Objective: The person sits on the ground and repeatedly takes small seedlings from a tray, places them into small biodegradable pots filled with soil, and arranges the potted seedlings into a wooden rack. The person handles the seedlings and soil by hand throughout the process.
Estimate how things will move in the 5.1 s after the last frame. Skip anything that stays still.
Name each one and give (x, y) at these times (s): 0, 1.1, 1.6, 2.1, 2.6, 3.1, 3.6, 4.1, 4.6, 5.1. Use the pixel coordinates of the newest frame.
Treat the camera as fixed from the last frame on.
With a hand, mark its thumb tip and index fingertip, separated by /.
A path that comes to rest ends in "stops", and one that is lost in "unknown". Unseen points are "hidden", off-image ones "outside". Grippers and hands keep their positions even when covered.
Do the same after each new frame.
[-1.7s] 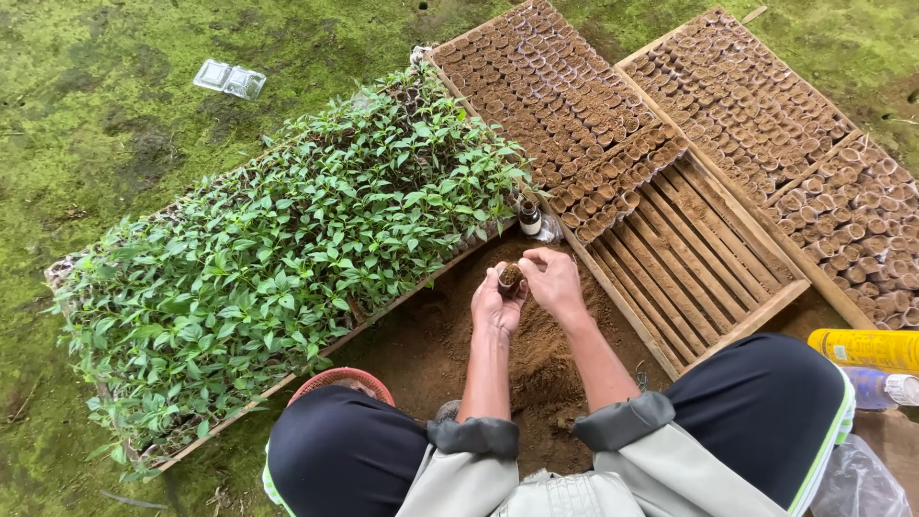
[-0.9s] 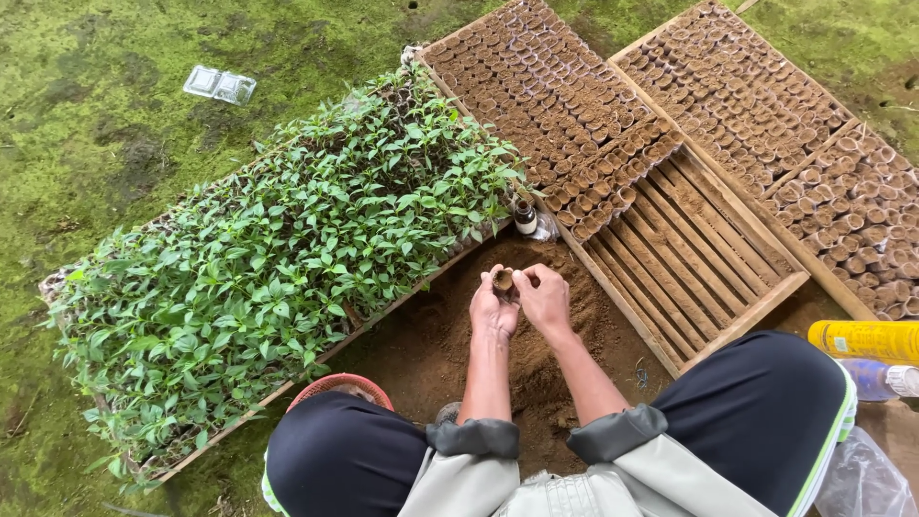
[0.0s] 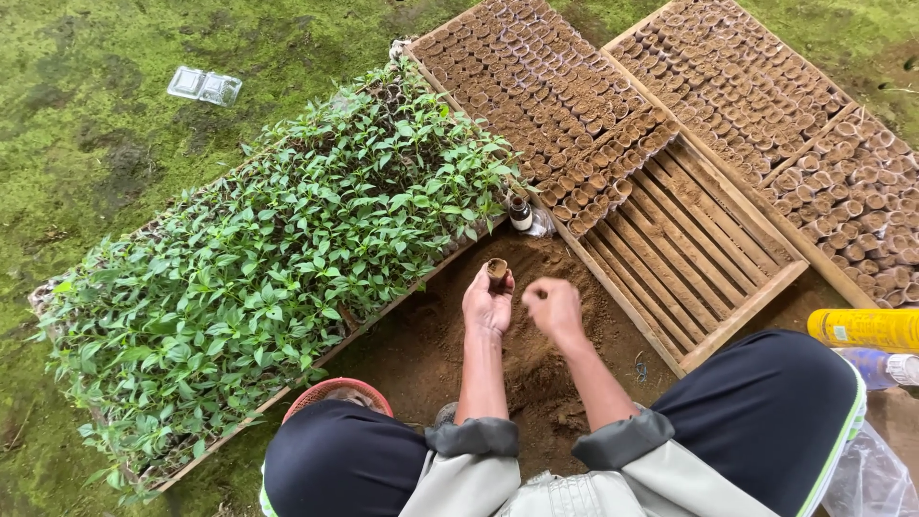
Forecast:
small soil-filled plastic pot: (497, 273) (520, 271) (579, 258) (643, 175) (613, 168) (613, 164) (609, 164) (607, 167) (620, 167) (620, 167)
left hand: (483, 267)/(489, 263) (503, 265)/(508, 254) (560, 259)/(560, 251) (608, 222)/(593, 213) (601, 217)/(590, 210) (581, 230)/(579, 229) (577, 231)/(575, 230) (577, 234)/(574, 233) (563, 247)/(559, 243) (530, 255)/(534, 254)
right hand: (525, 303)/(519, 303) (520, 262)/(529, 256) (580, 249)/(583, 246) (639, 189)/(640, 187) (610, 175)/(611, 171) (616, 171)/(618, 168) (614, 169)/(613, 168) (609, 174)/(612, 169) (627, 182)/(629, 180) (610, 204)/(611, 207)

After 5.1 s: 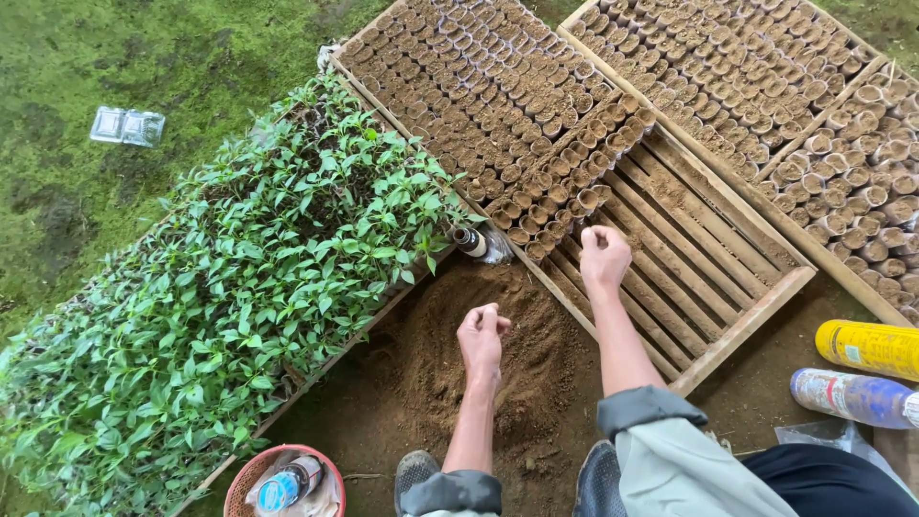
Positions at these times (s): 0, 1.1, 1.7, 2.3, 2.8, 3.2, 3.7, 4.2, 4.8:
small translucent plastic sleeve pot: hidden hidden hidden hidden hidden (501, 245) (503, 251) (494, 308) (472, 330)
left hand: (491, 309)/(497, 306) (519, 296)/(522, 289) (499, 315)/(499, 307) (460, 324)/(466, 330) (473, 320)/(478, 318) (468, 322)/(473, 318) (469, 324)/(474, 320) (470, 316)/(476, 318) (458, 326)/(453, 321)
right hand: (584, 233)/(586, 234) (571, 223)/(591, 228) (560, 238)/(578, 241) (511, 303)/(515, 307) (497, 259)/(500, 258) (499, 249)/(500, 248) (511, 253)/(513, 250) (502, 308)/(509, 307) (491, 336)/(493, 334)

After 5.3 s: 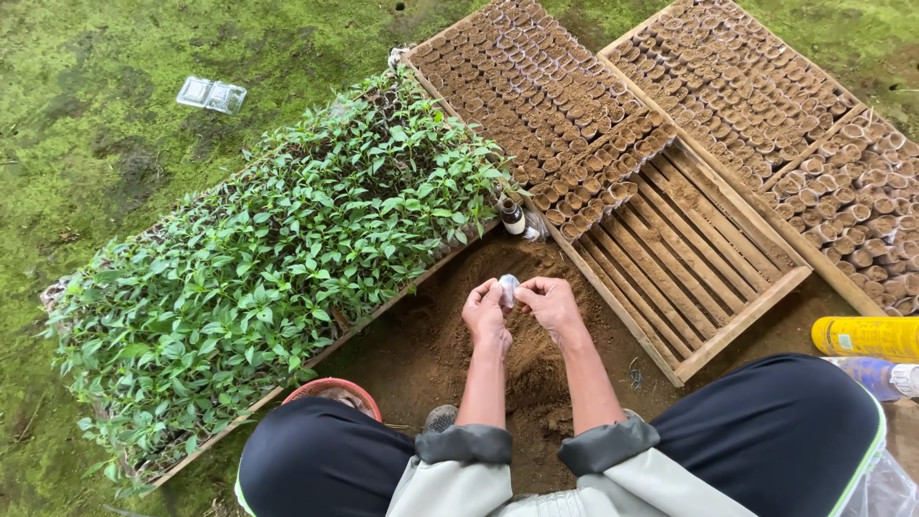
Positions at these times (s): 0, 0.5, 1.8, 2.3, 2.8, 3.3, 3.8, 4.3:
small translucent plastic sleeve pot: (508, 289) (512, 282) (520, 272) (505, 271) (500, 266) (509, 265) (512, 272) (510, 285)
left hand: (496, 283)/(492, 281) (499, 295)/(503, 276) (518, 278)/(520, 278) (500, 273)/(500, 273) (498, 269)/(499, 268) (504, 267)/(505, 269) (509, 278)/(510, 278) (503, 288)/(505, 289)
right hand: (514, 293)/(515, 291) (515, 284)/(515, 284) (524, 280)/(525, 280) (538, 278)/(546, 268) (513, 298)/(522, 273) (525, 319)/(513, 334) (509, 281)/(514, 284) (517, 290)/(517, 288)

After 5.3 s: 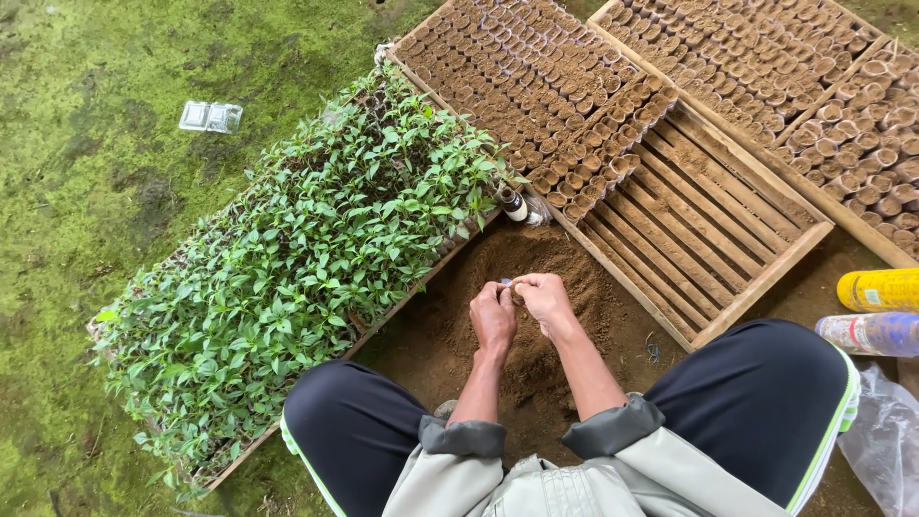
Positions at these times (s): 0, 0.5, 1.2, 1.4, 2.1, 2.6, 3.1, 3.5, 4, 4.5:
small translucent plastic sleeve pot: (507, 286) (510, 288) (513, 288) (511, 290) (498, 306) (493, 303) (493, 300) (496, 298) (503, 303) (500, 305)
left hand: (509, 293)/(513, 294) (509, 294)/(511, 293) (504, 291)/(507, 292) (491, 300)/(505, 307) (489, 292)/(493, 288) (480, 298)/(486, 286) stops
right hand: (516, 288)/(511, 282) (521, 287)/(520, 279) (517, 288)/(524, 276) (514, 289)/(518, 276) (527, 279)/(530, 271) (499, 315)/(499, 299) (519, 328)/(514, 326) (501, 305)/(513, 304) (516, 301)/(517, 299) (516, 299)/(511, 290)

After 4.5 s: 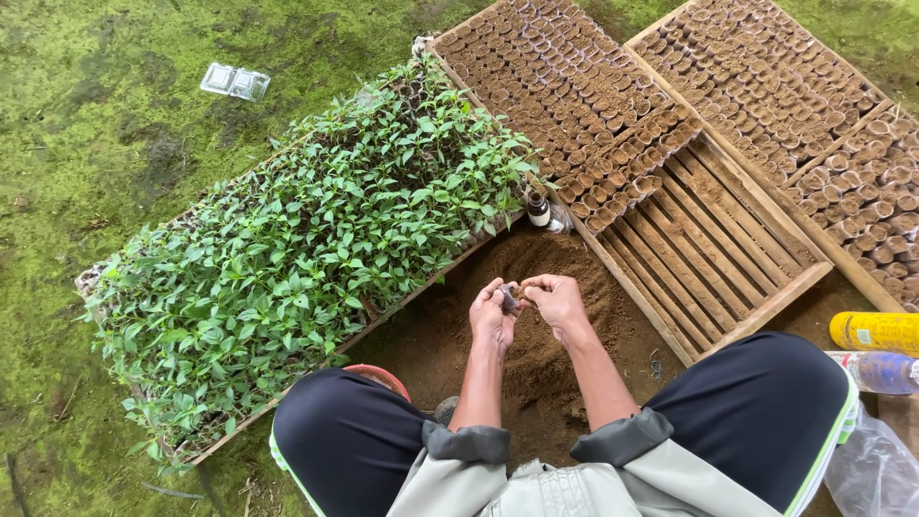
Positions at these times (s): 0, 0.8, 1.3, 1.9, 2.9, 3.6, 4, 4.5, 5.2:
right hand: (529, 291)/(524, 283) (531, 293)/(522, 284) (532, 293)/(521, 278) (514, 293)/(510, 287) (526, 311)/(526, 303) (524, 283)/(517, 273) (530, 284)/(517, 271) (521, 295)/(506, 283) (531, 297)/(534, 291)

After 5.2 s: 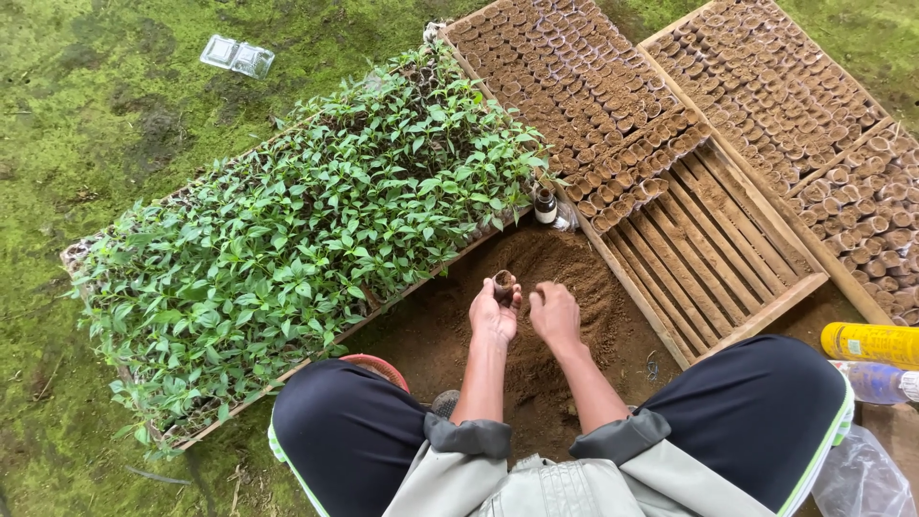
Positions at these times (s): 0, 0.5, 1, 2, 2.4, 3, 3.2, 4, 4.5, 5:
small translucent plastic sleeve pot: (504, 286) (509, 282) (512, 283) (514, 281) (510, 282) (511, 277) (514, 278) (516, 277) (541, 275) (622, 252)
left hand: (483, 280)/(499, 278) (491, 272)/(503, 270) (493, 272)/(502, 267) (501, 270)/(508, 264) (496, 272)/(501, 266) (495, 269)/(498, 262) (497, 268)/(499, 261) (499, 268)/(506, 260) (526, 269)/(537, 264) (616, 232)/(614, 238)
right hand: (532, 296)/(535, 290) (518, 333)/(518, 330) (528, 274)/(526, 266) (513, 276)/(524, 268) (528, 283)/(535, 283) (531, 316)/(527, 312) (533, 278)/(532, 269) (512, 271)/(523, 267) (546, 269)/(550, 264) (625, 247)/(627, 242)

